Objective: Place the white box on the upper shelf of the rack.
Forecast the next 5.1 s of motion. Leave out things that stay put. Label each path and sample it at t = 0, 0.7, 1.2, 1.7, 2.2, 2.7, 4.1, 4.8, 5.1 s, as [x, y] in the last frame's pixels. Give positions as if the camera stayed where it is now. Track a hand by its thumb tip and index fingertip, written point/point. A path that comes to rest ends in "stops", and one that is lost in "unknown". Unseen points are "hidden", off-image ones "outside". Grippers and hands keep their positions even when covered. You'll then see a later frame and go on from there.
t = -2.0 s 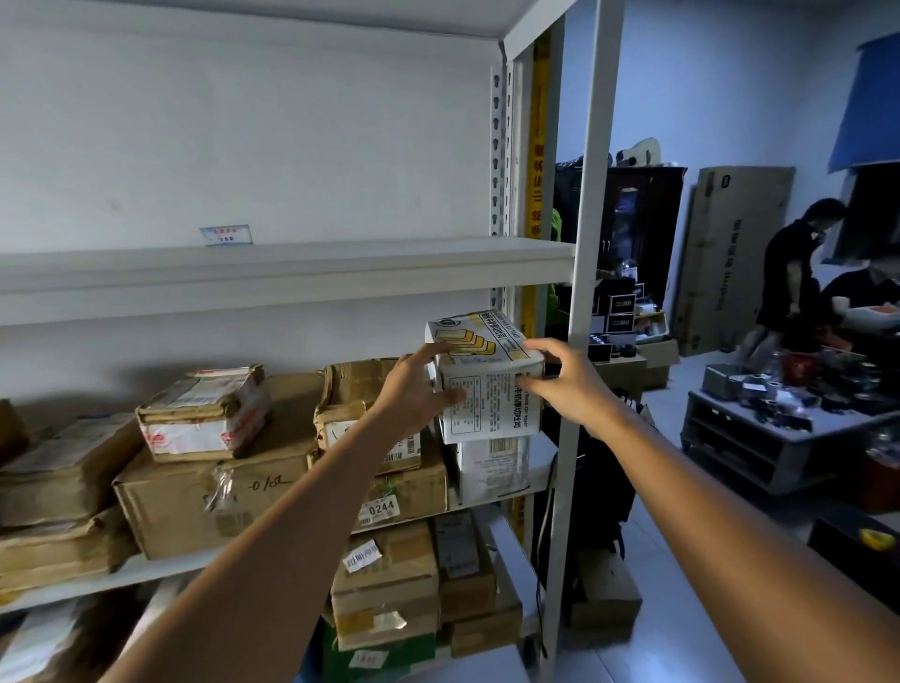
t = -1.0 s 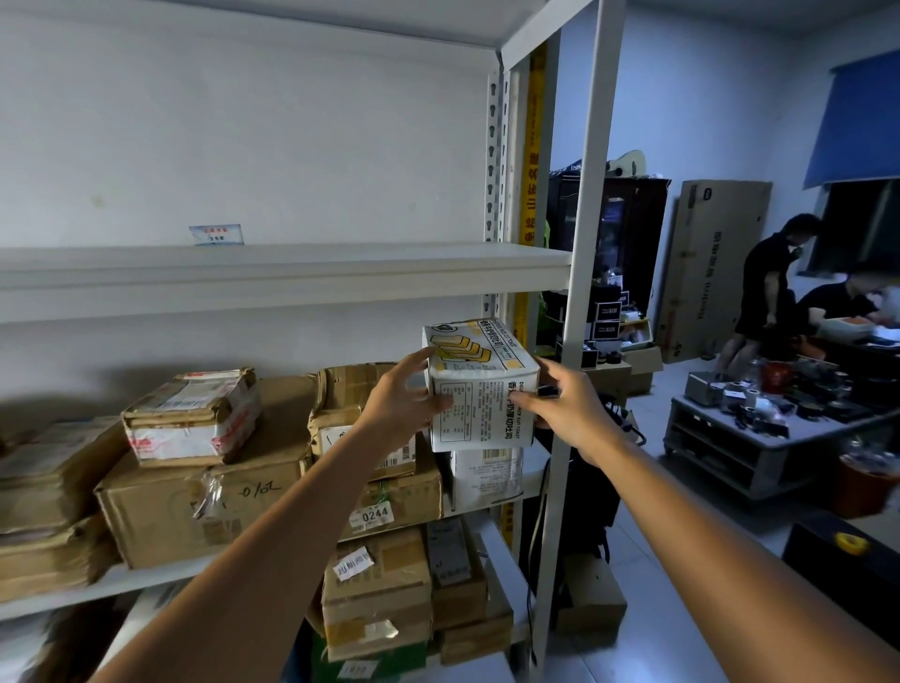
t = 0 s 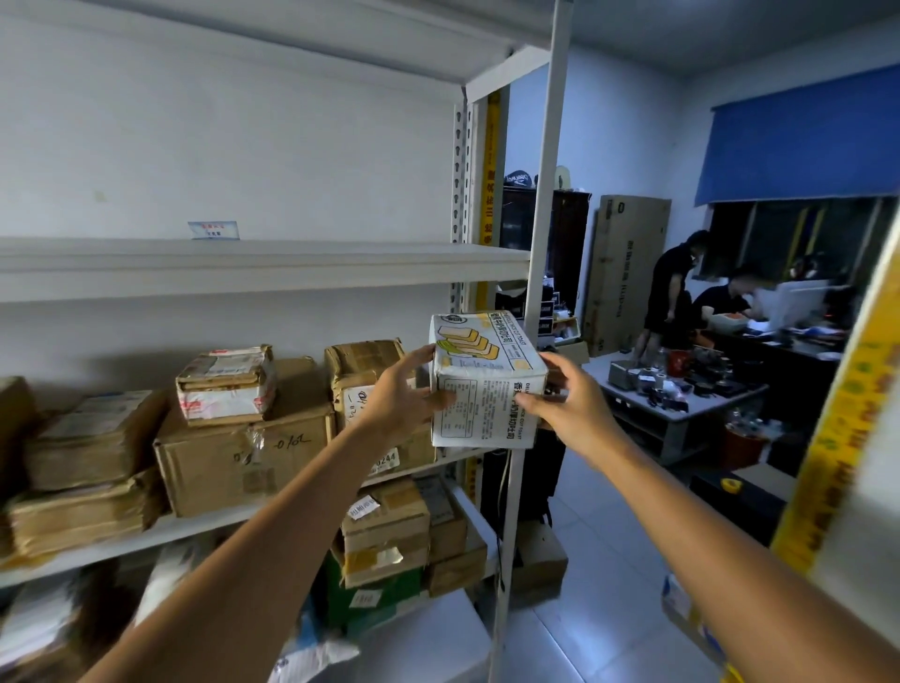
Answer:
white printed toast box: [487, 380] [474, 395] [451, 403] [430, 402] [427, 409] [464, 417] [424, 252] [356, 215] [339, 212]
left hand: [450, 400]/[437, 345] [436, 425]/[421, 362] [411, 456]/[401, 386] [375, 458]/[368, 387] [382, 449]/[369, 386] [438, 430]/[416, 371] [378, 254]/[352, 193] [321, 208]/[299, 164] [307, 204]/[283, 165]
right hand: [516, 399]/[531, 353] [509, 420]/[526, 372] [492, 442]/[511, 400] [457, 442]/[482, 389] [464, 440]/[482, 400] [515, 446]/[522, 416] [473, 257]/[489, 214] [392, 208]/[405, 175] [370, 201]/[380, 176]

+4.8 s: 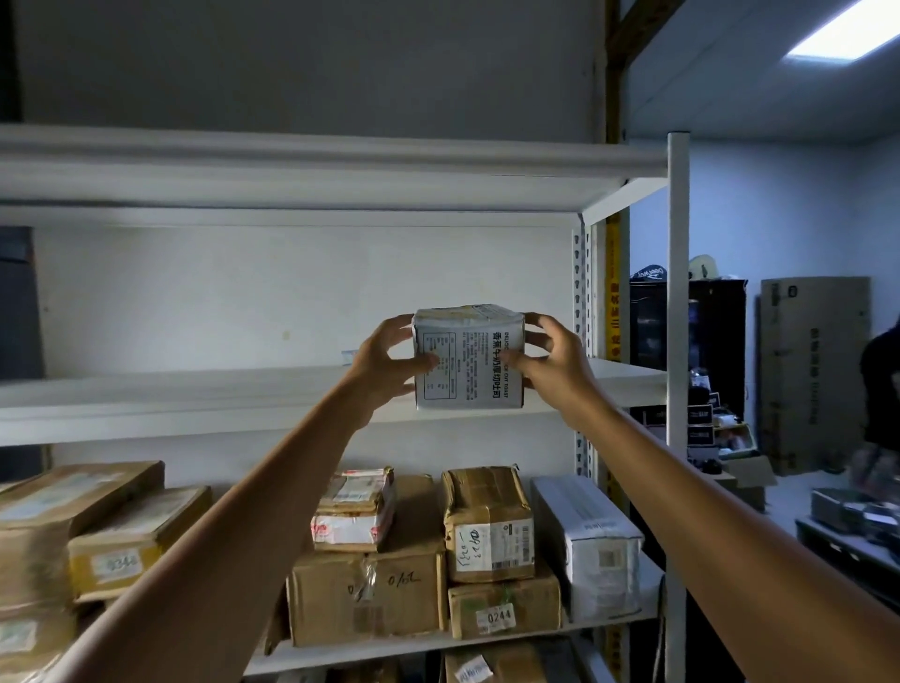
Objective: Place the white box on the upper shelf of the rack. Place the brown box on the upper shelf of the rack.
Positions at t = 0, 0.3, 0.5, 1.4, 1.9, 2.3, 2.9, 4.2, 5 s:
left hand: [436, 357]/[420, 319] [426, 350]/[410, 316] [427, 352]/[412, 318] [443, 492]/[440, 467] [469, 533]/[466, 497] [491, 531]/[486, 493] [466, 543]/[463, 498] [468, 554]/[450, 500] [470, 554]/[456, 495]
right hand: [502, 352]/[515, 318] [483, 341]/[493, 317] [481, 338]/[495, 315] [563, 510]/[564, 484] [560, 532]/[567, 505] [576, 531]/[581, 507] [512, 532]/[516, 491] [515, 538]/[531, 494] [527, 537]/[539, 493]

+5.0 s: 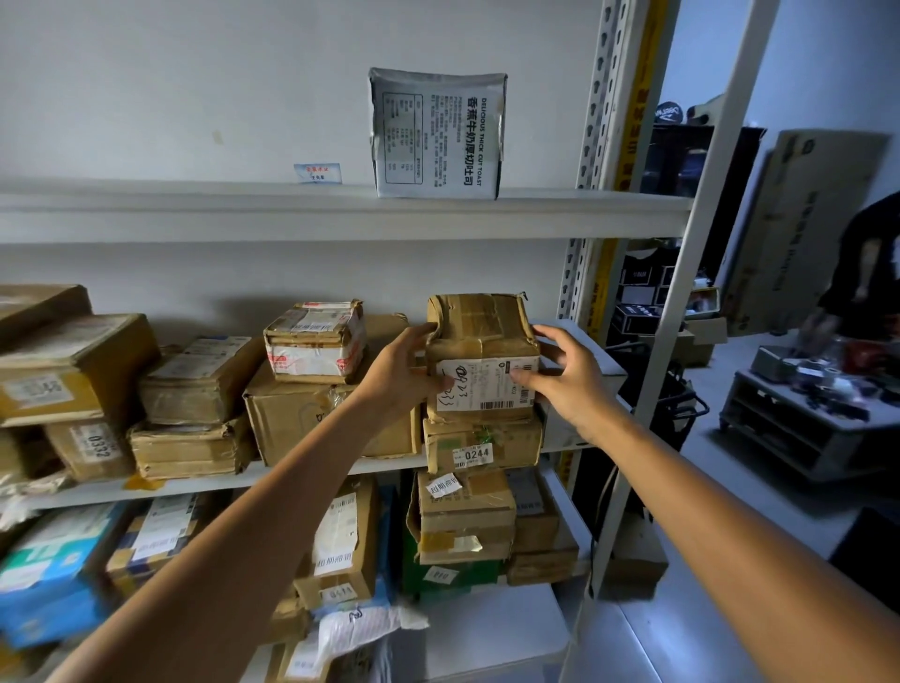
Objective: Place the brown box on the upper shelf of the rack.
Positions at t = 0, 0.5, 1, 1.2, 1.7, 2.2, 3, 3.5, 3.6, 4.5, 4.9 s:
worn brown box with handwritten label: [481, 353] [497, 374] [473, 396] [460, 391] [452, 391] [494, 386] [460, 283] [308, 173] [290, 159] [302, 156] [295, 151]
left hand: [446, 387]/[433, 328] [448, 414]/[438, 342] [441, 452]/[421, 376] [425, 456]/[408, 379] [417, 447]/[401, 367] [465, 434]/[444, 354] [414, 329]/[387, 224] [150, 157]/[119, 46] [110, 134]/[85, 32] [159, 112]/[153, 68] [158, 155]/[128, 83]
right hand: [512, 371]/[528, 328] [530, 405]/[553, 345] [521, 440]/[562, 369] [510, 439]/[545, 370] [504, 438]/[525, 380] [551, 432]/[572, 375] [546, 321]/[567, 239] [300, 150]/[323, 65] [257, 125]/[281, 51] [241, 100]/[242, 58] [253, 147]/[281, 113]

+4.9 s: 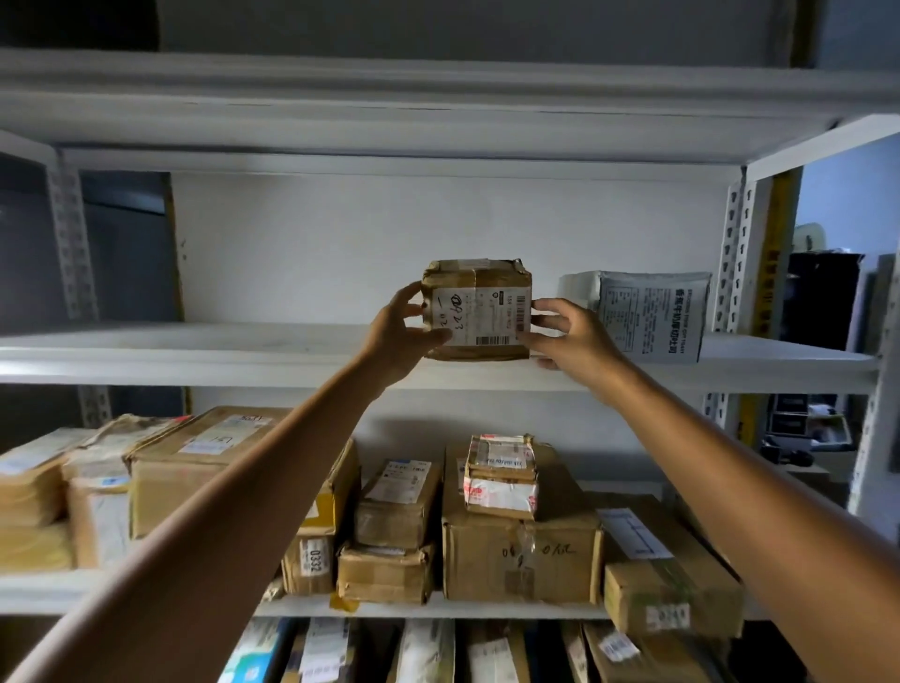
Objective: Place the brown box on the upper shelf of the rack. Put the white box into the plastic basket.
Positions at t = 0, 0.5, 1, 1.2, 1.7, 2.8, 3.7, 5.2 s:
worn brown box with handwritten label: [477, 310] [444, 297] [444, 297] [444, 297] [444, 297] [444, 297] hidden hidden
long plain white box: [835, 579] [835, 579] [835, 579] [835, 579] [835, 579] [863, 535] [865, 643] hidden
left hand: [445, 337]/[426, 288] [477, 525]/[465, 478] [519, 548]/[504, 511] [598, 542]/[589, 509] [737, 552]/[723, 533] [779, 540]/[742, 507] [835, 638]/[811, 586] unknown
right hand: [518, 333]/[530, 305] [609, 536]/[596, 509] [634, 567]/[620, 537] [695, 570]/[688, 549] [847, 576]/[839, 552] [833, 534]/[833, 514] outside unknown

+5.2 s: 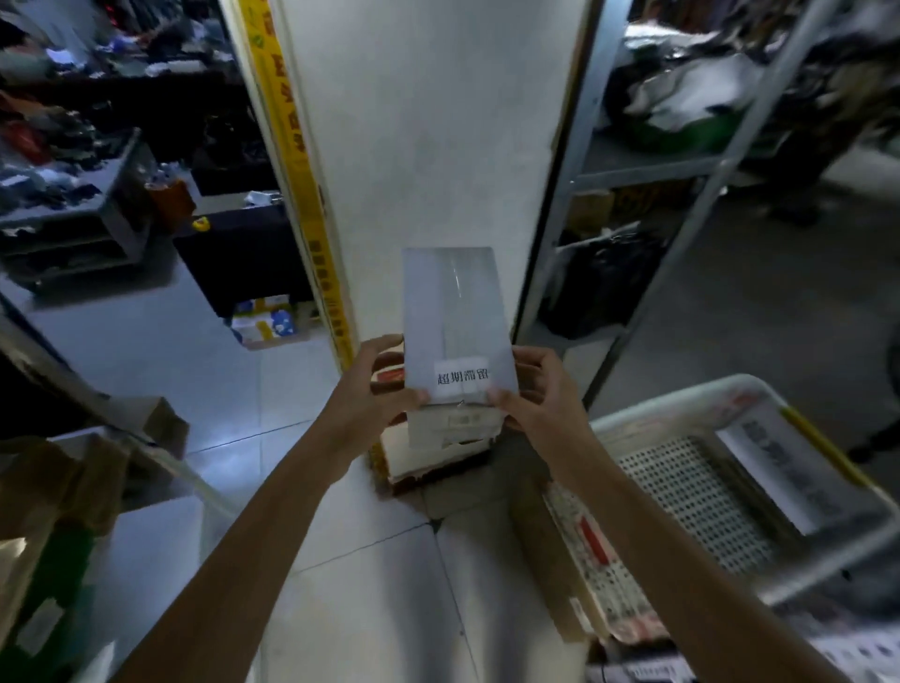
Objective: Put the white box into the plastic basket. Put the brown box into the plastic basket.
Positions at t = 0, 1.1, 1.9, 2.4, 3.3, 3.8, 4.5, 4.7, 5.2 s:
long plain white box: [456, 342] [748, 384] [726, 458] [711, 477] [697, 480] [697, 480] [697, 480] [697, 480] hidden
left hand: [429, 391]/[408, 337] [709, 366]/[722, 340] [703, 438]/[716, 419] [689, 457]/[703, 443] [690, 452]/[697, 443] [753, 378]/[759, 375] [686, 219]/[681, 202] [591, 203]/[584, 181] [201, 268]/[170, 234]
right hand: [485, 389]/[507, 355] [749, 387]/[784, 383] [723, 461]/[756, 459] [710, 478]/[736, 479] [717, 481]/[733, 483] [797, 412]/[813, 411] [747, 240]/[755, 219] [667, 218]/[667, 196] [332, 226]/[323, 187]

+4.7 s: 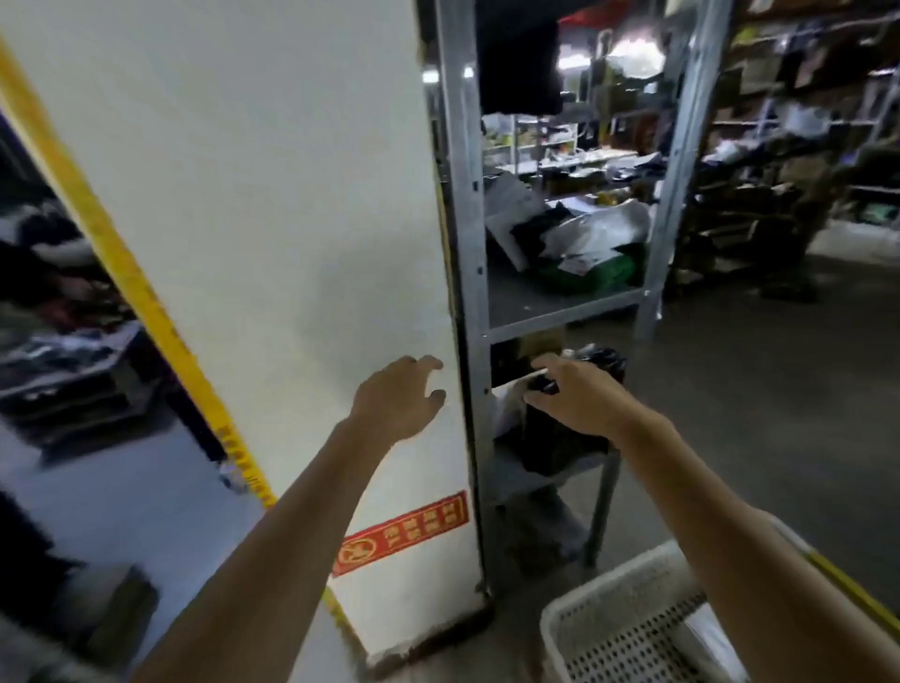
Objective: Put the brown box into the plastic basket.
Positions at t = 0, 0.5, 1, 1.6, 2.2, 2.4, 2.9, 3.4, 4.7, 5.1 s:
flat brown box labelled 0244: hidden outside outside outside outside outside outside outside [88, 547] [285, 530]
left hand: [445, 387]/[442, 359] outside outside outside outside outside outside outside [43, 644]/[19, 583] [236, 612]/[221, 543]
right hand: [528, 393]/[531, 363] [90, 499]/[103, 443] outside outside outside outside outside outside [139, 621]/[202, 526] [332, 613]/[382, 532]

